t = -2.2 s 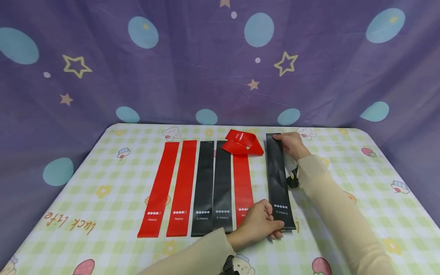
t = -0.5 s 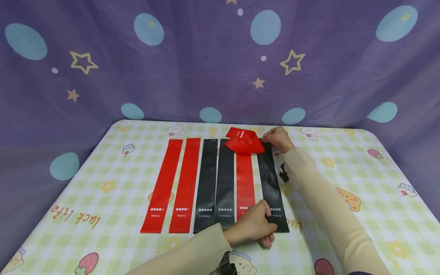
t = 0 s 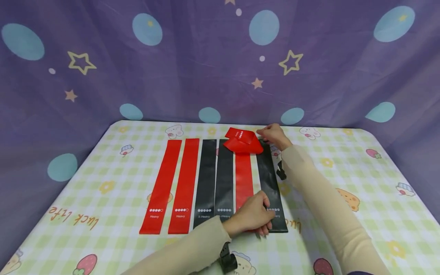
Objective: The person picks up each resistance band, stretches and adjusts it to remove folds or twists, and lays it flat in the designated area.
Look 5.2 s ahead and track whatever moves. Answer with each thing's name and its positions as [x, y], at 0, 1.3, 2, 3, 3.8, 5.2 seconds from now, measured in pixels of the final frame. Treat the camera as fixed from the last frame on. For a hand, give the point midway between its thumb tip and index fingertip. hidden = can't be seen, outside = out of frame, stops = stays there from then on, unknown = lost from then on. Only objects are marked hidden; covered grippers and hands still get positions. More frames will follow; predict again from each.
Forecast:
red resistance band: [243, 141] [249, 141] [252, 142] [259, 142] [260, 144] [265, 141]
left hand: [267, 210] [239, 151] [244, 152] [241, 162] [245, 170] [234, 165]
right hand: [254, 133] [253, 137] [254, 134] [264, 128] [268, 123] [274, 124]

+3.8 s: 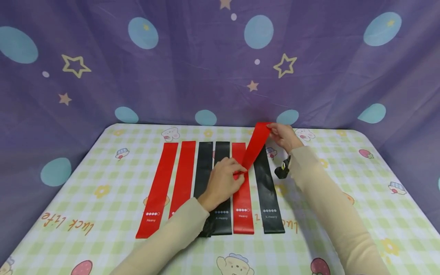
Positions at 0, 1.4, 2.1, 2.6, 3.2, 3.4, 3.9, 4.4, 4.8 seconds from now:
red resistance band: [256, 146] [261, 143] [255, 148] [255, 150] [245, 154] [243, 154] [240, 161] [240, 161] [243, 164]
left hand: [241, 172] [231, 166] [221, 161] [216, 166] [199, 166] [195, 163] [188, 153] [190, 138] [203, 128]
right hand: [263, 125] [269, 126] [272, 123] [277, 121] [283, 130] [282, 134] [283, 156] [278, 177] [270, 192]

